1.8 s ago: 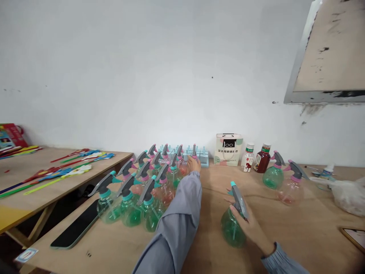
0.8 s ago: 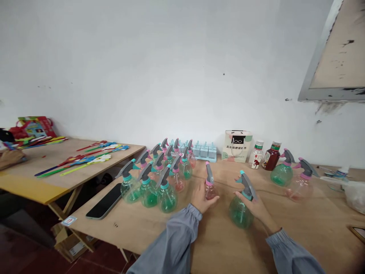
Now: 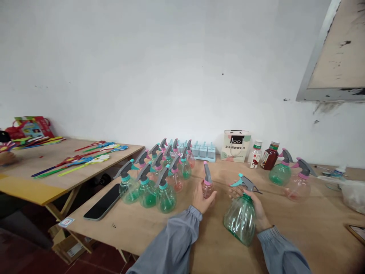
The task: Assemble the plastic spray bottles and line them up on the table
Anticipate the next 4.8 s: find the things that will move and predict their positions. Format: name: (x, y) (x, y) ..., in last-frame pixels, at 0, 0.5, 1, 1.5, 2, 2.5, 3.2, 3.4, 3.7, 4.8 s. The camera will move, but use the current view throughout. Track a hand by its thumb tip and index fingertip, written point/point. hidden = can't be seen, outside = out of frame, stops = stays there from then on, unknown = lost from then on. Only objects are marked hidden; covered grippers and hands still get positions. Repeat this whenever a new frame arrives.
green spray bottle with teal collar: (241, 215) (239, 213) (239, 213) (239, 214) (238, 214) (238, 214) (239, 207) (238, 207) (235, 212) (234, 211)
right hand: (242, 188)/(233, 183) (241, 188)/(233, 180) (241, 188)/(233, 179) (242, 188)/(233, 180) (240, 188)/(233, 180) (241, 189)/(234, 181) (244, 186)/(242, 184) (242, 188)/(241, 186) (237, 190)/(235, 185) (238, 190)/(238, 188)

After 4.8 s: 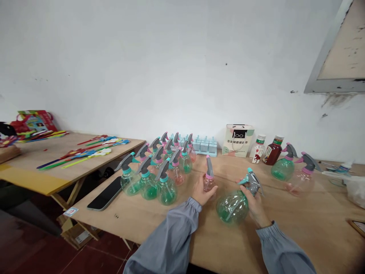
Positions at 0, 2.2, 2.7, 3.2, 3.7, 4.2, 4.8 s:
green spray bottle with teal collar: (235, 204) hidden hidden (328, 201) stops
pink spray bottle with pink collar: (209, 180) (208, 179) (209, 179) (210, 180) (214, 186) (229, 195) (232, 196)
green spray bottle with teal collar: (167, 189) (167, 189) (167, 189) (167, 189) (167, 189) (166, 185) (189, 196)
left hand: (216, 187)/(208, 175) (215, 187)/(207, 174) (215, 187)/(207, 175) (217, 189)/(208, 175) (220, 194)/(213, 174) (165, 188)/(168, 171) (192, 192)/(184, 175)

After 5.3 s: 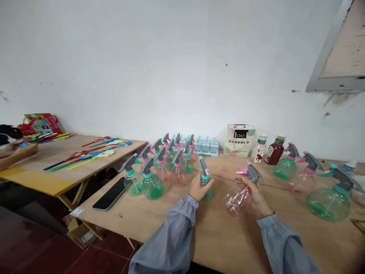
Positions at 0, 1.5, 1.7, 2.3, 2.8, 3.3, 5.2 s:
pink spray bottle with pink collar: (239, 196) (237, 200) (237, 201) (235, 201) (235, 202) (235, 202) hidden

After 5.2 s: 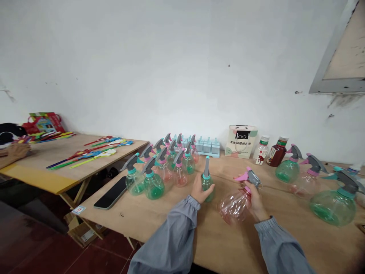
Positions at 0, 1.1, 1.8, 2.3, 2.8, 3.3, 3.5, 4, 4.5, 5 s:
green spray bottle with teal collar: (207, 184) (207, 184) (206, 184) (206, 184) (209, 185) (222, 196) (222, 195) (225, 197) (226, 197) (232, 200)
pink spray bottle with pink collar: (180, 174) (180, 174) (180, 174) (180, 174) (180, 174) (180, 174) (180, 173) (182, 173) (190, 177) (196, 180)
left hand: (213, 185)/(207, 175) (213, 185)/(207, 175) (212, 185)/(206, 175) (212, 185)/(206, 175) (215, 188)/(208, 174) (214, 191)/(211, 178) (187, 171)/(179, 166) (187, 171)/(180, 166) (194, 174)/(190, 169) (199, 176)/(195, 172)

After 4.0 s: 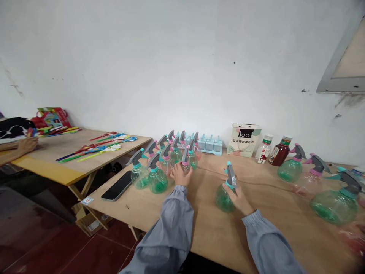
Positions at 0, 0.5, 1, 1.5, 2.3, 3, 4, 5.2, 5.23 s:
green spray bottle with teal collar: (226, 193) (227, 194) (234, 196) (232, 196) (231, 193) (232, 191) (267, 180) (271, 163) (271, 163)
pink spray bottle with pink collar: (185, 170) (193, 174) (198, 176) (199, 177) (200, 177) (201, 177) (201, 177) (213, 182) (216, 183)
left hand: (190, 168)/(183, 163) (197, 170)/(193, 166) (201, 172)/(198, 169) (203, 173)/(200, 170) (203, 174)/(200, 170) (204, 174)/(201, 170) (204, 174)/(201, 171) (217, 188)/(211, 172) (220, 191)/(214, 173)
right hand: (223, 183)/(222, 171) (223, 182)/(226, 172) (237, 177)/(232, 171) (236, 177)/(234, 176) (237, 176)/(236, 173) (238, 176)/(238, 174) (258, 186)/(278, 180) (241, 175)/(245, 168) (235, 177)/(240, 168)

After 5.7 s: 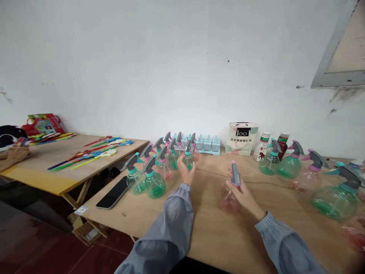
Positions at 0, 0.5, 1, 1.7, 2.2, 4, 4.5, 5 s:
pink spray bottle with pink collar: (232, 193) (235, 190) (234, 194) (232, 197) (231, 196) hidden hidden (286, 176)
green spray bottle with teal collar: (188, 160) (199, 171) (202, 180) stops
left hand: (195, 163)/(186, 157) (202, 174)/(194, 164) (207, 184)/(200, 170) stops
right hand: (227, 181)/(227, 169) (238, 170)/(235, 171) (233, 173)/(233, 173) (232, 176)/(231, 174) (231, 178)/(227, 174) unknown

